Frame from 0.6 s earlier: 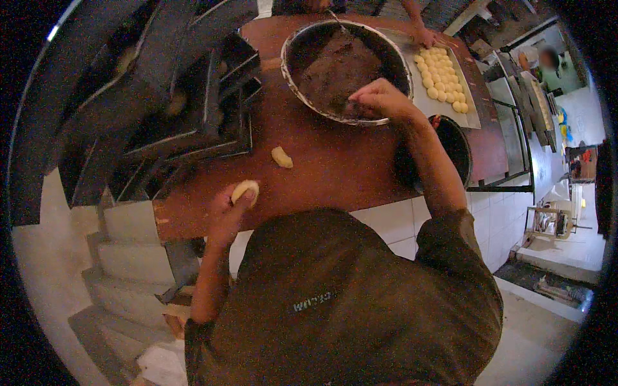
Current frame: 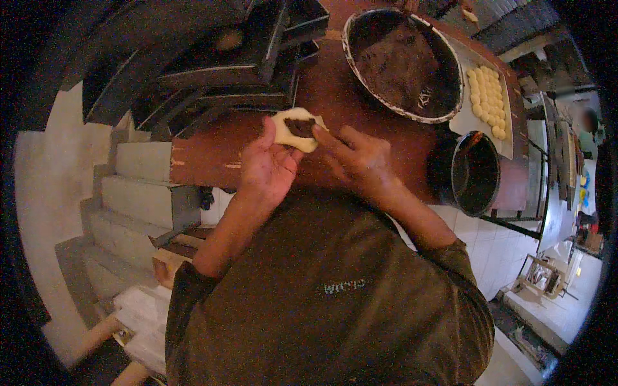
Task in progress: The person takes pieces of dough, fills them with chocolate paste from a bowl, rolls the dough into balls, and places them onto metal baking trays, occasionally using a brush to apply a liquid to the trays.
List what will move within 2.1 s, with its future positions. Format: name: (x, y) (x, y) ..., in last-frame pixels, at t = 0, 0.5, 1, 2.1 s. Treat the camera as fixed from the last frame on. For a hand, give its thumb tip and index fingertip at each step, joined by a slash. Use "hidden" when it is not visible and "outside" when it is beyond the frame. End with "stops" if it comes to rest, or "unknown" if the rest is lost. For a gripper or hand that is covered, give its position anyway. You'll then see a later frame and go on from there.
pale yellow dough piece: (296, 129) (275, 136) (299, 139) (317, 139)
left hand: (265, 122)/(287, 118) (252, 132)/(274, 118) (288, 151)/(292, 130) (325, 156)/(311, 121)
right hand: (339, 155)/(330, 140) (366, 111)/(367, 97) (302, 152)/(297, 133) (340, 149)/(333, 129)

